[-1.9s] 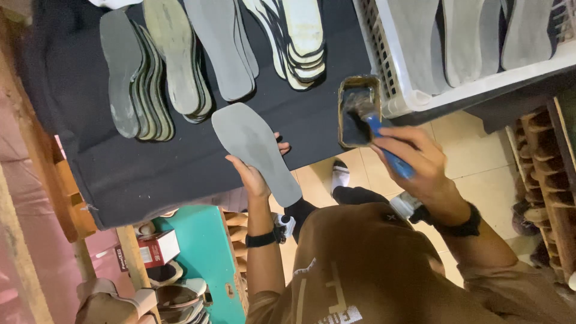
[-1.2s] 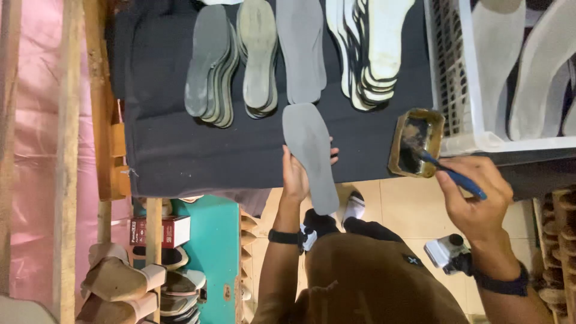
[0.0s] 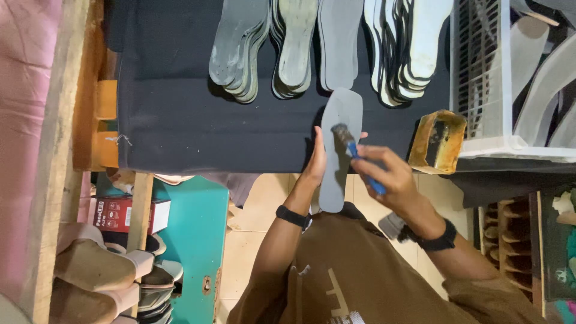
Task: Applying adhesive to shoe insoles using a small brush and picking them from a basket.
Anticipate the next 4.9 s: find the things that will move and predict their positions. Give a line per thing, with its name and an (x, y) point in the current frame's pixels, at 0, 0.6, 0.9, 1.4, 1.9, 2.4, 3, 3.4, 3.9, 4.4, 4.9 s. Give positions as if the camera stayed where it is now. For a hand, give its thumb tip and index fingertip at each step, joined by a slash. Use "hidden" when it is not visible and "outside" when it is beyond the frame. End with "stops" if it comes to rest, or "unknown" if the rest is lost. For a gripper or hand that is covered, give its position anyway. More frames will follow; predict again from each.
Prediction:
grey shoe insole: (338, 148) (341, 150) (337, 147) (339, 149) (335, 147) (331, 147) (331, 146) (335, 144) (334, 145) (335, 137) (328, 139)
small blue-handled brush: (357, 157) (378, 132) (356, 157) (384, 129) (361, 172) (370, 129) (379, 154) (376, 156) (392, 135) (364, 162) (355, 155)
left hand: (314, 126)/(356, 125) (320, 128)/(357, 131) (317, 124)/(357, 133) (318, 127)/(355, 129) (312, 124)/(353, 130) (310, 125)/(346, 124) (310, 123)/(343, 122) (310, 119)/(349, 116) (313, 122)/(345, 120) (310, 118)/(351, 119) (310, 114)/(346, 111)
right hand: (361, 169)/(355, 160) (376, 137)/(375, 131) (353, 166)/(354, 158) (379, 133)/(382, 126) (355, 183)/(356, 175) (370, 148)/(367, 133) (374, 165)/(376, 156) (373, 168)/(373, 157) (383, 147)/(388, 137) (359, 171)/(360, 163) (352, 162)/(353, 158)

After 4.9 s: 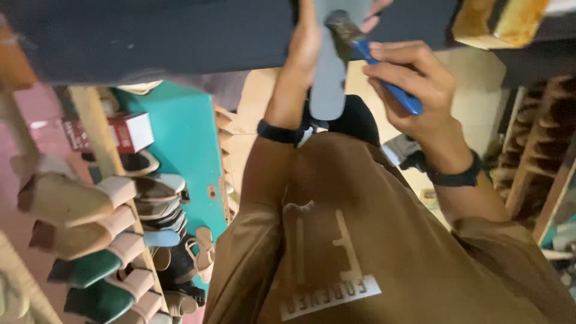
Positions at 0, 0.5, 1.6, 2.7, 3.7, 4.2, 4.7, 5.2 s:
grey shoe insole: (331, 36) (340, 34) (341, 31) (345, 25) (351, 22) (348, 25) (345, 25) (342, 22)
small blue-handled brush: (373, 62) (407, 50) (406, 44) (380, 116) (361, 109) (392, 72) (370, 127) (355, 144)
left hand: outside (301, 9)/(360, 6) outside outside outside outside outside outside
right hand: (366, 73)/(369, 67) (395, 63)/(399, 54) (395, 59)/(399, 50) (376, 123)/(374, 118) (360, 118)/(357, 116) (389, 77)/(390, 74) (367, 132)/(368, 131) (349, 149)/(349, 149)

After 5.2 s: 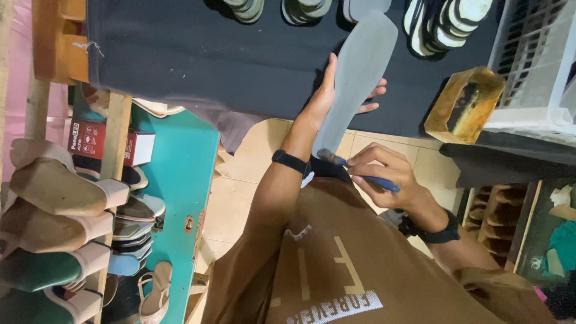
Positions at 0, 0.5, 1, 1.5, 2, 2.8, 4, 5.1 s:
grey shoe insole: (355, 83) (350, 84) (351, 82) (352, 88) (344, 94) (348, 100) (340, 96) (348, 101)
small blue-handled brush: (358, 170) (364, 135) (380, 129) (384, 162) (387, 167) (416, 123) (372, 140) (408, 145)
left hand: (329, 56)/(376, 64) (325, 56)/(374, 66) (325, 58)/(371, 66) (324, 65)/(374, 73) (315, 71)/(364, 77) (324, 73)/(369, 79) (320, 59)/(367, 76) (328, 66)/(373, 81)
right hand: (352, 174)/(353, 173) (359, 143)/(360, 140) (374, 133)/(378, 129) (379, 166)/(380, 161) (381, 177)/(384, 166) (408, 130)/(412, 121) (368, 158)/(367, 143) (401, 152)/(402, 144)

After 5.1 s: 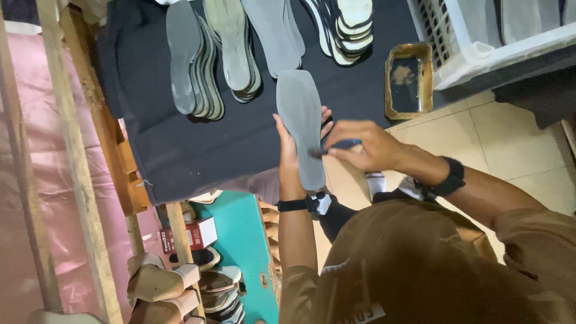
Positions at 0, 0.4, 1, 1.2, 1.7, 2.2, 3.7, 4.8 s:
small blue-handled brush: (335, 147) (332, 117) (343, 120) (340, 93) (338, 121) (330, 140) (288, 100) (318, 136)
left hand: (272, 116)/(316, 104) (281, 119)/(315, 120) (282, 119)/(313, 106) (282, 117)/(317, 104) (280, 121)/(311, 110) (277, 116)/(318, 109) (276, 111)/(308, 102) (273, 113)/(314, 104)
right hand: (333, 154)/(329, 149) (337, 133)/(328, 124) (339, 130)/(332, 122) (337, 107)/(331, 97) (334, 128)/(328, 119) (327, 147)/(323, 142) (291, 116)/(277, 103) (317, 146)/(312, 138)

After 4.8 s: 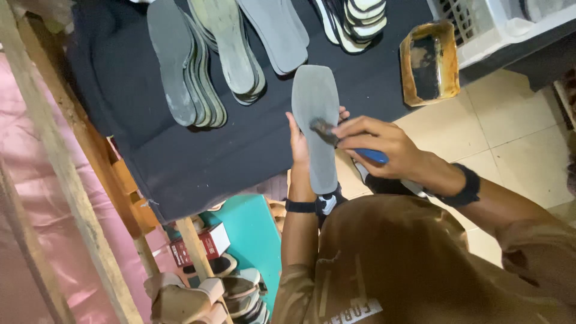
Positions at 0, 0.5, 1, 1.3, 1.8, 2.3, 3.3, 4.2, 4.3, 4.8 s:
grey shoe insole: (318, 128) (315, 132) (318, 132) (317, 131) (318, 130) (321, 135) (328, 134) (330, 133) (329, 136) (334, 137)
small blue-handled brush: (348, 142) (365, 158) (356, 137) (373, 144) (368, 149) (359, 116) (386, 104) (371, 99) (380, 102) (370, 101)
left hand: (284, 114)/(328, 100) (280, 122)/(324, 104) (283, 121)/(317, 95) (280, 122)/(321, 96) (282, 119)/(317, 94) (289, 124)/(324, 112) (297, 117)/(338, 107) (305, 111)/(342, 112) (304, 112)/(343, 110) (311, 112)/(339, 105)
right hand: (347, 153)/(343, 146) (363, 167)/(358, 163) (365, 158)/(351, 145) (370, 155)/(367, 147) (368, 159)/(363, 151) (361, 132)/(354, 123) (380, 117)/(380, 109) (370, 120)/(365, 107) (373, 114)/(370, 103) (363, 101)/(366, 93)

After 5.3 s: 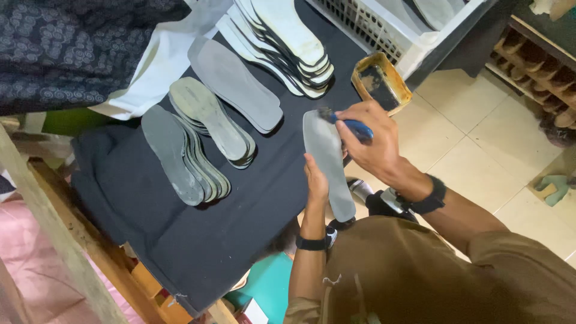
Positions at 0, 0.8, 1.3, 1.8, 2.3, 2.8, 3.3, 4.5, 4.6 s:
grey shoe insole: (328, 165) (330, 166) (330, 167) (328, 165) (320, 160) (315, 156) stops
small blue-handled brush: (346, 123) (351, 120) (341, 130) (356, 139) (352, 198) (349, 186) (355, 174) (378, 190) (385, 197)
left hand: (303, 153)/(329, 143) (300, 151)/(334, 141) (300, 151)/(330, 137) (298, 149)/(330, 134) (288, 149)/(322, 130) (286, 150)/(312, 128) (284, 154)/(308, 129) (286, 160)/(311, 135) (284, 162)/(310, 137)
right hand: (340, 123)/(341, 116) (346, 119)/(347, 115) (344, 147)/(334, 132) (353, 149)/(349, 142) (355, 207)/(345, 202) (362, 196)/(346, 193) (360, 182)/(353, 178) (380, 197)/(375, 193) (390, 207)/(384, 204)

